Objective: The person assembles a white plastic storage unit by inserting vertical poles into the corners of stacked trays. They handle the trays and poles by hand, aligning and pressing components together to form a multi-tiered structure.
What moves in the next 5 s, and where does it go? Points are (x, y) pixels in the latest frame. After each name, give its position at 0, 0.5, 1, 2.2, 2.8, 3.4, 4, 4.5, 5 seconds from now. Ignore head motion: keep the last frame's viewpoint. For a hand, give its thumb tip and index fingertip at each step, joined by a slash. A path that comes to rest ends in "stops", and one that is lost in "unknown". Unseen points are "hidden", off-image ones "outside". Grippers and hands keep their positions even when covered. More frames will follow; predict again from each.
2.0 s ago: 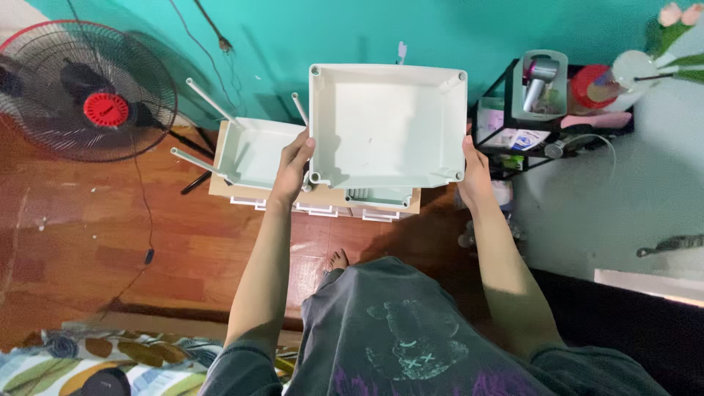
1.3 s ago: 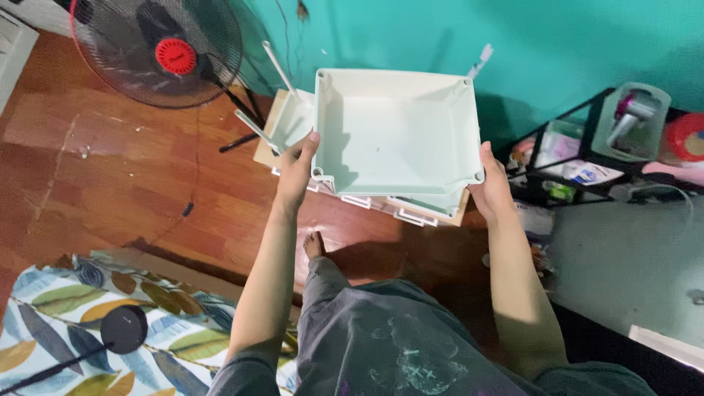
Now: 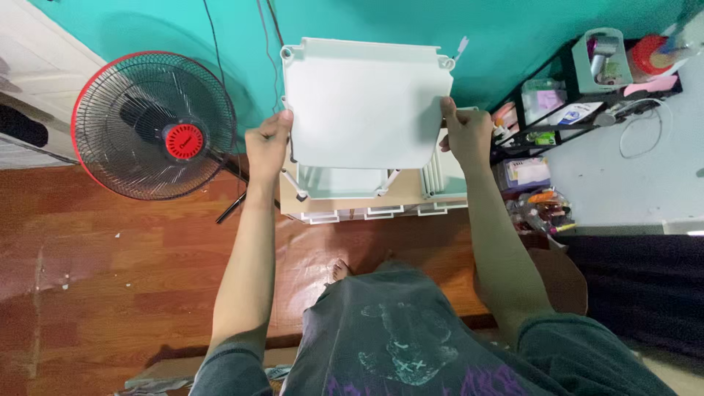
large white plastic tray: (367, 105) (360, 99) (353, 120) (356, 140) (349, 137) (351, 131) (363, 118) stops
left hand: (289, 115)/(295, 129) (279, 114)/(286, 121) (279, 139)/(294, 138) (292, 149)/(277, 124) (404, 178)/(407, 170) (400, 163)/(402, 156) (408, 99)/(414, 76) (411, 102)/(411, 96) (398, 101)/(399, 74)
right hand: (445, 98)/(439, 127) (450, 99)/(434, 121) (430, 132)/(434, 146) (411, 155)/(409, 154) (406, 187)/(409, 178) (418, 170)/(418, 158) (415, 113)/(410, 97) (415, 112)/(410, 102) (418, 84)/(411, 74)

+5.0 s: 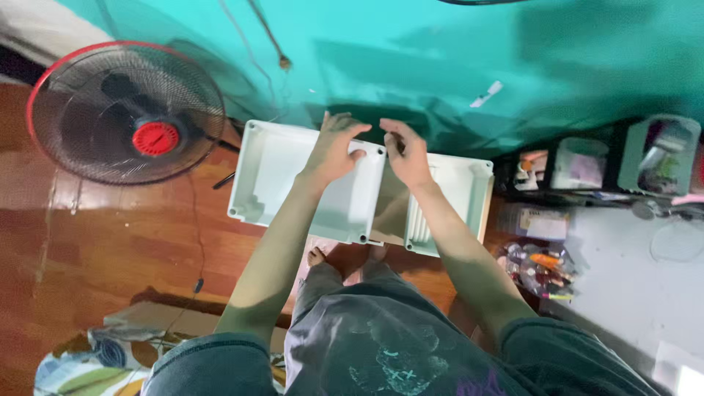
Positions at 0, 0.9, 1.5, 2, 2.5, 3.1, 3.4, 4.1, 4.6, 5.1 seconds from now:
large white plastic tray: (307, 183) (295, 184) (293, 183) (294, 182) (298, 183) (287, 184) (284, 189) (277, 188) (287, 190) (297, 181)
left hand: (362, 154)/(367, 128) (260, 146)/(267, 133) (261, 140)/(264, 132) (259, 139)/(262, 132) (266, 143)/(269, 133) (247, 165)/(255, 166) (248, 213)/(255, 203) (246, 211)/(244, 202) (240, 210)/(245, 196) (258, 169)/(240, 155)
right hand: (391, 137)/(385, 124) (250, 136)/(245, 123) (252, 136)/(247, 126) (253, 138)/(247, 127) (254, 138)/(246, 125) (238, 182)/(228, 160) (235, 227)/(220, 206) (242, 220)/(225, 200) (248, 225)/(237, 203) (360, 185)/(389, 166)

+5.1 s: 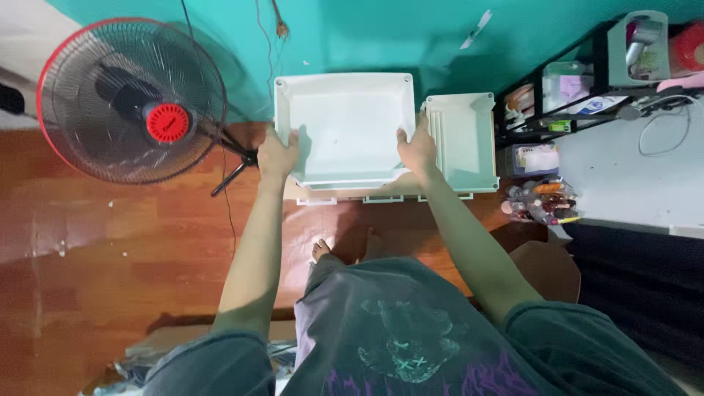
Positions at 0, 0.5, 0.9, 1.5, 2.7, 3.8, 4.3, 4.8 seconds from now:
large white plastic tray: (345, 130) (350, 125) (353, 129) (349, 138) (342, 146) stops
left hand: (295, 131)/(271, 121) (293, 134)/(280, 129) (297, 135)/(285, 132) (279, 88)/(269, 93) (292, 69)/(292, 81) (341, 145)/(343, 141) (367, 217)/(373, 215) (425, 240)/(427, 240)
right hand: (400, 132)/(425, 109) (401, 130)/(416, 114) (400, 132)/(418, 119) (421, 83)/(425, 84) (406, 67)/(401, 66) (393, 134)/(392, 119) (427, 208)/(422, 201) (471, 240)/(464, 236)

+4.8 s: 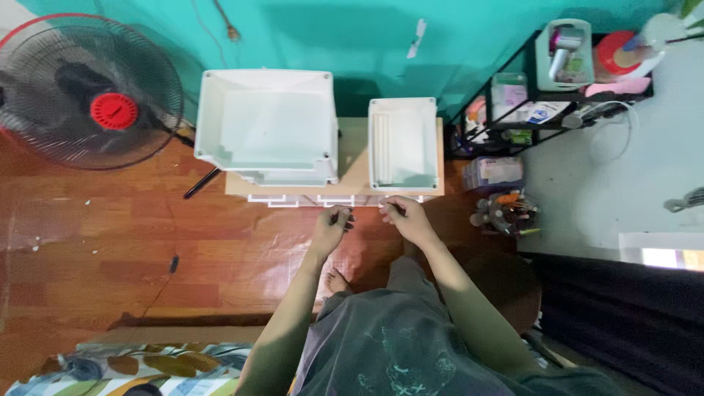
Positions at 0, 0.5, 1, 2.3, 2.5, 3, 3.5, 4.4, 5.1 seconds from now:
white plastic pole: hidden hidden hidden (402, 124) (422, 119) (434, 122) (434, 127) (383, 56) (324, 39)
left hand: (346, 211)/(352, 212) (413, 182)/(417, 185) (405, 189)/(408, 192) (398, 123)/(397, 123) (403, 104)/(404, 102) (414, 126)/(402, 122) (426, 126)/(419, 133) (336, 88)/(310, 59) (337, 95)/(311, 65)
right hand: (385, 207)/(381, 205) (444, 177)/(437, 180) (442, 170)/(437, 176) (435, 147)/(436, 145) (459, 129)/(458, 127) (480, 112)/(478, 102) (470, 108)/(467, 109) (381, 48)/(380, 53) (315, 45)/(321, 39)

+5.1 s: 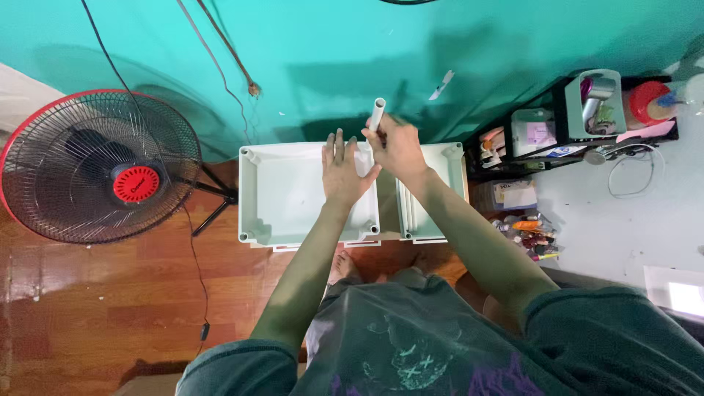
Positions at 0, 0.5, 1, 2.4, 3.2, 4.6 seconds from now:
white plastic pole: (374, 123) (375, 117) (386, 125) (385, 122) (384, 114) (390, 113)
left hand: (380, 168)/(353, 138) (368, 156)/(347, 132) (401, 94)/(391, 115) (400, 81)/(392, 114) (414, 87)/(393, 116) (406, 79)/(397, 107)
right hand: (365, 131)/(372, 124) (373, 143)/(386, 118) (359, 178)/(362, 163) (362, 178)/(369, 155) (373, 166)/(381, 145) (366, 171)/(371, 151)

